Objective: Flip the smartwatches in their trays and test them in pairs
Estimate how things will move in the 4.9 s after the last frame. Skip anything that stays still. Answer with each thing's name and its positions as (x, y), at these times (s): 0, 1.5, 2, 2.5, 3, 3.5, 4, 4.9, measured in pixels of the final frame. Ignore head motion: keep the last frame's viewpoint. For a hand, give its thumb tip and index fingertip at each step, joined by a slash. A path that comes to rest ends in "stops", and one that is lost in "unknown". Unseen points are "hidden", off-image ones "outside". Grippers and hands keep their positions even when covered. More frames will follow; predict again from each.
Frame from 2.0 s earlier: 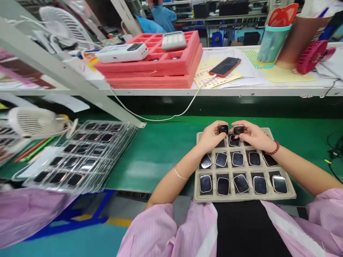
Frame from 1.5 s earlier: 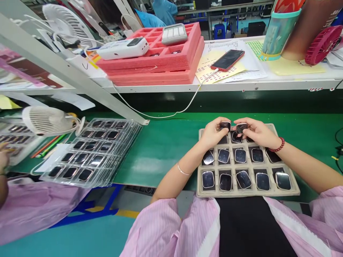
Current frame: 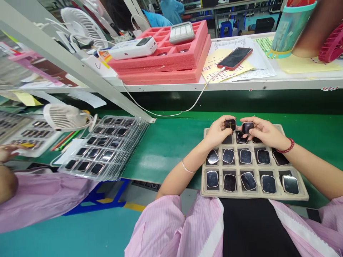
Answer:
square smartwatch with black screen: (248, 128) (249, 129) (249, 129) (252, 130) (256, 130) (251, 127) stops
left hand: (232, 131)/(235, 120) (233, 131)/(236, 121) (237, 129)/(237, 122) (241, 131)/(240, 127) (235, 125)/(239, 124) (239, 129)/(237, 122) (238, 132)/(237, 122) (236, 132)/(237, 120)

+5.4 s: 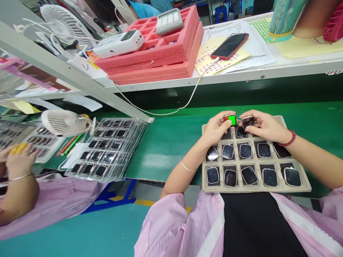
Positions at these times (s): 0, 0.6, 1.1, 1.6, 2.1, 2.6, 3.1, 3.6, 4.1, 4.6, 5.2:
square smartwatch with black screen: (230, 120) (230, 121) (229, 120) (231, 118) (223, 110) (231, 118) (231, 120) (229, 116) (229, 120) stops
square smartwatch with black screen: (248, 122) (247, 121) (246, 122) (248, 117) (255, 106) (253, 111) (250, 117) (250, 116) (253, 119) (251, 119) (250, 119)
left hand: (234, 120)/(236, 114) (235, 125)/(235, 115) (233, 128)/(235, 116) (237, 127)/(232, 109) (223, 105)/(234, 115) (238, 122)/(233, 110) (240, 124)/(235, 115) (236, 125)/(234, 110) (233, 125)/(235, 113) stops
right hand: (244, 131)/(239, 119) (247, 130)/(239, 118) (247, 129)/(238, 119) (245, 129)/(240, 108) (264, 97)/(246, 113) (256, 121)/(245, 108) (243, 124)/(242, 114) (247, 126)/(243, 112) (246, 125)/(243, 117) stops

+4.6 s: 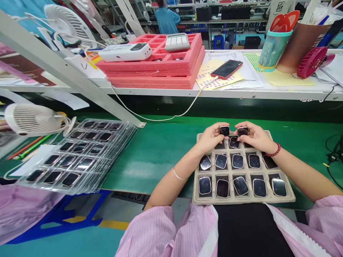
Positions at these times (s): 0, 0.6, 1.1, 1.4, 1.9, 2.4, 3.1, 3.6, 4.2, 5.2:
square smartwatch with black screen: (224, 131) (224, 132) (224, 133) (224, 131) (222, 131) hidden (249, 126) (242, 126) (244, 127) (245, 124)
square smartwatch with black screen: (243, 131) (242, 131) (242, 134) (243, 133) (242, 132) (247, 127) (287, 141) hidden hidden (258, 124)
right hand: (239, 139)/(235, 129) (239, 138)/(235, 129) (239, 136)/(235, 130) (239, 138)/(235, 130) (239, 139)/(235, 129) (243, 127)/(239, 121) (297, 139)/(283, 135) unknown

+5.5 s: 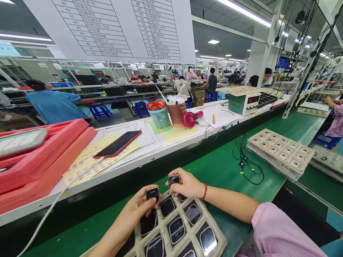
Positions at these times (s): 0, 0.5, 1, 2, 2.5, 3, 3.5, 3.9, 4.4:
square smartwatch with black screen: (152, 195) (153, 195) (153, 195) (153, 196) (153, 196) (153, 196) (152, 196) (150, 197) (126, 211)
square smartwatch with black screen: (174, 181) (173, 180) (173, 181) (174, 180) (174, 181) (174, 180) (174, 181) (174, 179) (151, 187)
left hand: (161, 193)/(158, 187) (161, 193)/(158, 188) (160, 193)/(158, 188) (162, 197)/(159, 189) (161, 195)/(159, 188) (160, 196)/(158, 188) (160, 196)/(159, 187) (160, 198)/(160, 185) (135, 212)/(137, 197)
right hand: (169, 191)/(168, 177) (169, 191)/(168, 175) (169, 192)/(167, 177) (170, 191)/(169, 176) (170, 191)/(169, 177) (170, 191)/(169, 177) (172, 189)/(169, 177) (171, 189)/(170, 176) (145, 194)/(147, 182)

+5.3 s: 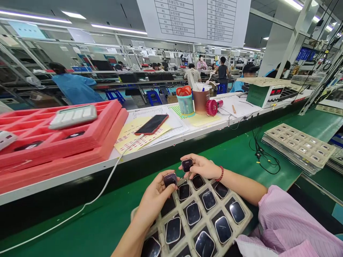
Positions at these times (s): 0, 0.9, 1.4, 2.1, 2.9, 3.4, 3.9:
square smartwatch with black screen: (187, 165) (186, 170) (186, 170) (185, 172) (183, 171) stops
right hand: (188, 171)/(180, 161) (187, 177)/(179, 166) (187, 177)/(179, 168) (187, 178)/(179, 169) (187, 178)/(179, 168) (184, 173)/(176, 164) (185, 176)/(175, 165)

